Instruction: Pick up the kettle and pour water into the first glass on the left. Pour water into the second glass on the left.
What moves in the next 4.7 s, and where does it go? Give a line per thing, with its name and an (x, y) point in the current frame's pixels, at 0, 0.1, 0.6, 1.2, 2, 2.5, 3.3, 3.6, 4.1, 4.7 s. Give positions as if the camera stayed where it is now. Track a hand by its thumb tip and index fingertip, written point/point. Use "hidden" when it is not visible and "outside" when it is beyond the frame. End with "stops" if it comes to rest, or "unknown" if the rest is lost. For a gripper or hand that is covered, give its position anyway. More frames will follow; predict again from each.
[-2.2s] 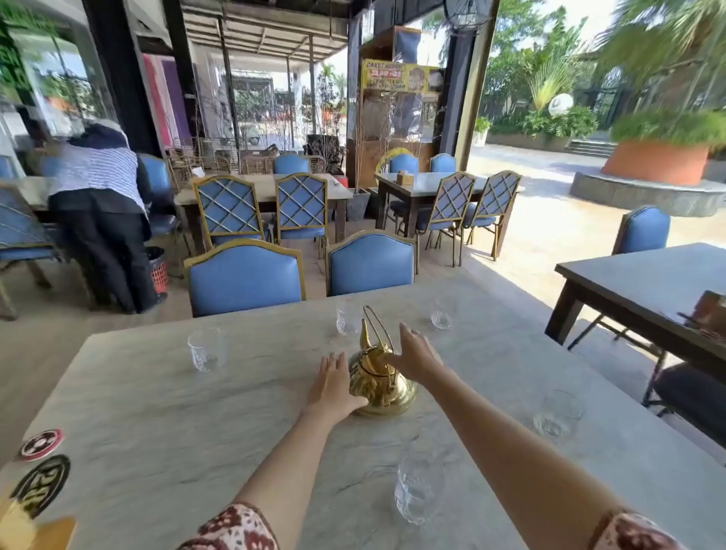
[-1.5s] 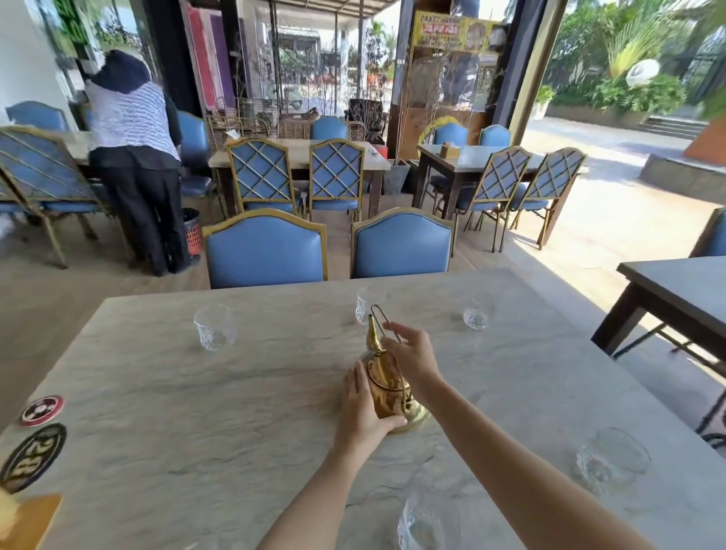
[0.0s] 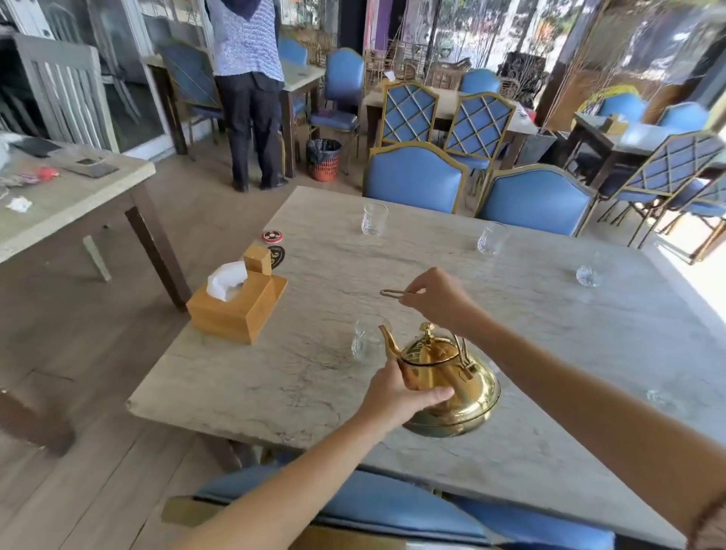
gold metal kettle: (445, 383) (444, 384) (450, 380) (457, 376) (454, 375) (450, 378) (436, 400) (468, 368) (600, 300) (631, 398)
left hand: (454, 391)/(415, 365) (452, 389)/(416, 367) (453, 373)/(422, 375) (455, 365)/(434, 381) (452, 356)/(432, 377) (449, 357)/(425, 374) (449, 408)/(413, 382) (481, 383)/(442, 329) (615, 314)/(559, 270) (662, 410)/(578, 361)
right hand: (399, 297)/(403, 300) (396, 297)/(402, 301) (392, 294)/(404, 299) (389, 286)/(405, 287) (377, 289)/(398, 289) (381, 287)/(400, 284) (406, 302)/(421, 313) (464, 270)/(474, 286) (592, 208)/(601, 222) (590, 304)/(591, 311)

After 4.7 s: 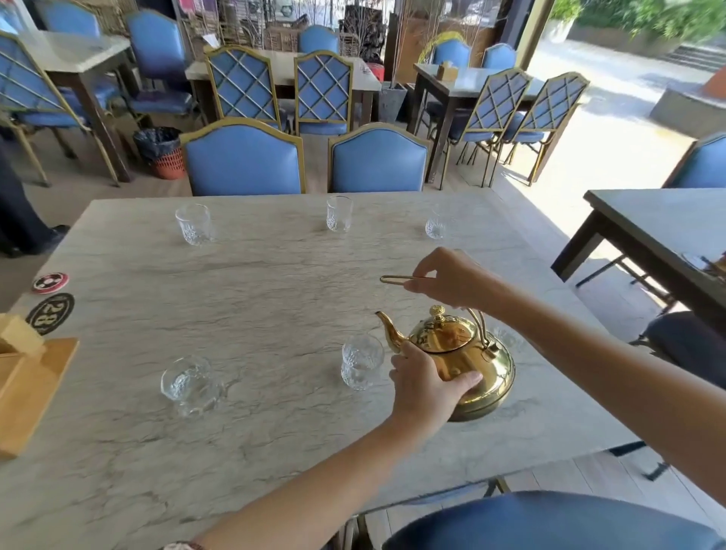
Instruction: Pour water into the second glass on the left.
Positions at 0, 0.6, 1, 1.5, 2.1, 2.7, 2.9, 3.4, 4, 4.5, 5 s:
gold metal kettle: (459, 365) (467, 392) (475, 394) (476, 392) (472, 394) (469, 396) (469, 398) (472, 406) (462, 421) (501, 401) (615, 400)
left hand: (482, 373)/(412, 340) (482, 389)/(419, 376) (499, 388)/(443, 396) (486, 380)/(441, 382) (477, 377)/(444, 385) (478, 380)/(445, 389) (477, 384)/(447, 398) (479, 391)/(448, 398) (477, 416)/(437, 416) (521, 409)/(457, 352) (634, 398)/(568, 361)
right hand: (402, 282)/(409, 285) (382, 315)/(393, 313) (383, 315)/(401, 313) (382, 311)/(400, 311) (377, 312)/(396, 312) (376, 310)/(395, 310) (378, 311)/(399, 312) (382, 312)/(401, 315) (389, 318)/(412, 325) (473, 284)/(486, 297) (570, 292)/(586, 310)

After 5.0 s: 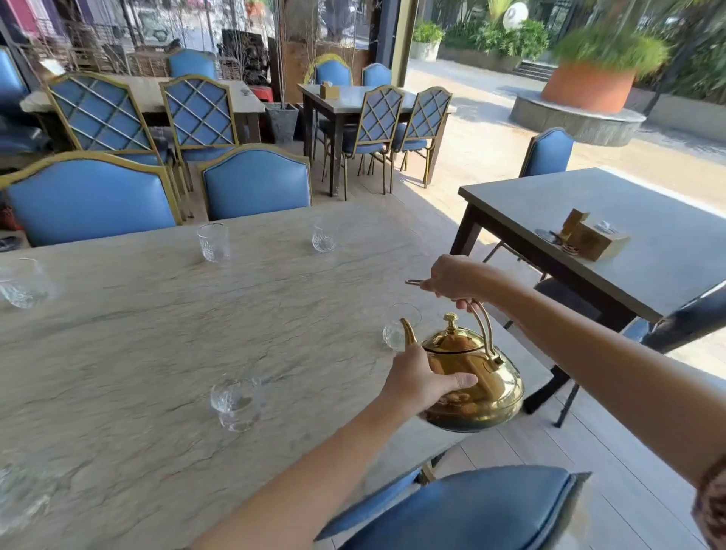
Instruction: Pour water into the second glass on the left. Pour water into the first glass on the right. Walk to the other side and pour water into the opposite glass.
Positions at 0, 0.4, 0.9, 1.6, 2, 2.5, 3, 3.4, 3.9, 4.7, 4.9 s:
gold metal kettle: (468, 378) (488, 350) (499, 333) (505, 322) (504, 319) (501, 321) (500, 324) (499, 330) (537, 329) (548, 243) (523, 212)
left hand: (475, 373)/(429, 350) (497, 339)/(460, 344) (497, 318)/(475, 342) (499, 301)/(481, 325) (499, 297)/(476, 320) (495, 298)/(471, 319) (493, 301)/(465, 319) (497, 311)/(470, 326) (551, 339)/(490, 306) (546, 259)/(509, 230) (521, 227)/(488, 203)
right hand: (421, 285)/(440, 298) (431, 278)/(448, 287) (425, 273)/(441, 281) (421, 268)/(435, 273) (421, 265)/(435, 269) (418, 266)/(432, 271) (418, 270)/(434, 273) (421, 269)/(437, 277) (513, 267)/(515, 274) (554, 217)/(543, 208) (527, 187)/(518, 180)

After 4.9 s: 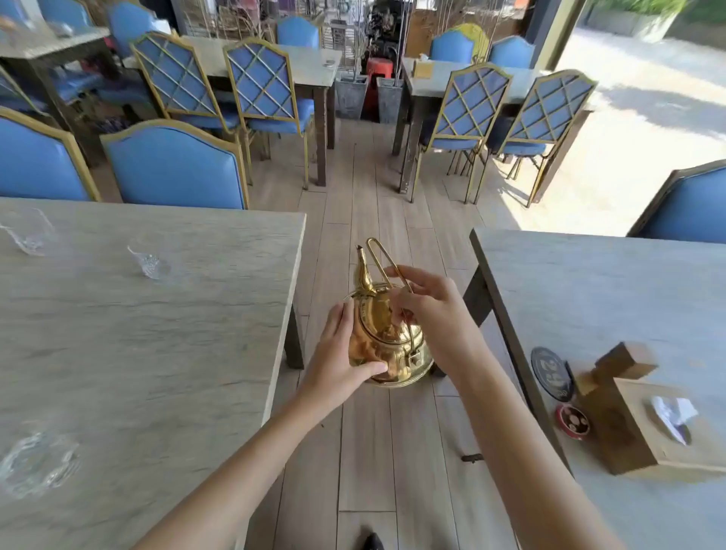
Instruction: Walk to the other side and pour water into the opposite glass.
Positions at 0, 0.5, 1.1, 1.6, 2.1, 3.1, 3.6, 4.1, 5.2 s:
gold metal kettle: (388, 338) (348, 206) (227, 161) (186, 150) (161, 148) (116, 164) (115, 154) (110, 148) (106, 145)
clear drinking glass: (151, 260) (151, 260) (151, 260) (151, 260) (151, 260) (167, 248) (172, 245) stops
left hand: (391, 362)/(350, 292) (349, 222)/(310, 188) (234, 178)/(188, 171) (194, 168)/(166, 175) (181, 203)/(183, 217) (162, 236)/(177, 252) (151, 184)/(148, 202) (117, 143)/(136, 170) (112, 141)/(129, 161)
right hand: (394, 295)/(382, 274) (342, 168)/(334, 166) (208, 129)/(190, 127) (159, 126)/(165, 116) (124, 138)/(123, 144) (112, 168)/(101, 173) (123, 168)/(106, 149) (122, 164)/(111, 141) (135, 169)/(123, 150)

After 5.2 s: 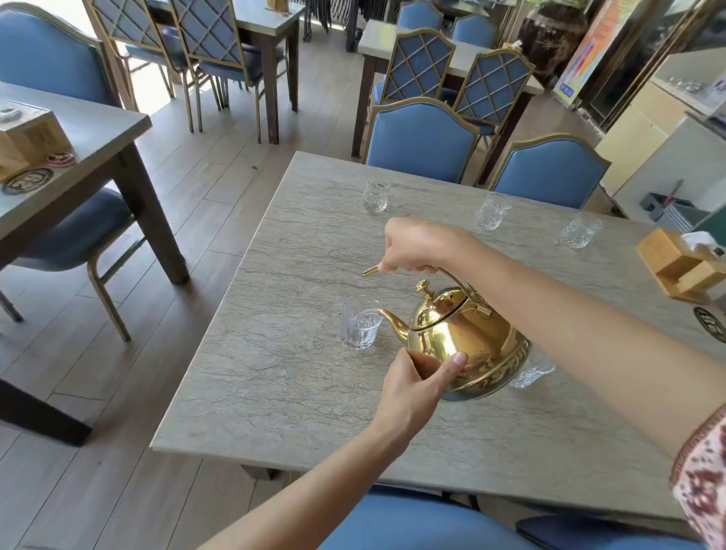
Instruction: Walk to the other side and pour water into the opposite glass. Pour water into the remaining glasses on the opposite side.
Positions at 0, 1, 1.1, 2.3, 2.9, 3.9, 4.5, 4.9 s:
gold metal kettle: (465, 341) (459, 350) (457, 351) (448, 354) (452, 384) (710, 466) (672, 425) (678, 419)
left hand: (463, 350)/(439, 365) (451, 355)/(431, 373) (449, 357)/(428, 374) (439, 356)/(428, 387) (455, 405)/(423, 399) outside/(685, 487) outside/(610, 426) outside/(606, 422)
right hand: (384, 266)/(403, 267) (376, 267)/(397, 269) (375, 267)/(395, 271) (371, 262)/(387, 267) (408, 284)/(424, 296) (629, 337)/(630, 332) (576, 324)/(592, 327) (567, 325)/(584, 322)

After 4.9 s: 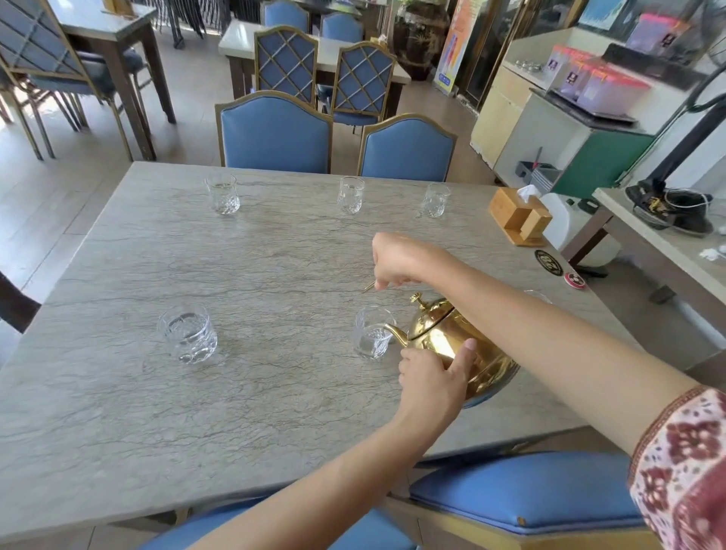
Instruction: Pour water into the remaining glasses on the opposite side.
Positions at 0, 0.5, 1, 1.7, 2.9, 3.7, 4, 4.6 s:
gold metal kettle: (463, 352) (471, 350) (474, 351) (470, 349) (529, 343) (664, 333) (656, 325) (651, 321)
left hand: (493, 340)/(428, 371) (480, 340)/(436, 356) (479, 339)/(438, 357) (477, 338)/(436, 354) (566, 349)/(482, 311) (725, 310)/(623, 326) (702, 301)/(606, 320) (681, 298)/(602, 321)
right hand: (373, 288)/(386, 281) (385, 281)/(395, 274) (388, 281)/(400, 274) (385, 279)/(397, 272) (499, 235)/(508, 240) (584, 265)/(605, 263) (578, 265)/(594, 263) (570, 263)/(593, 261)

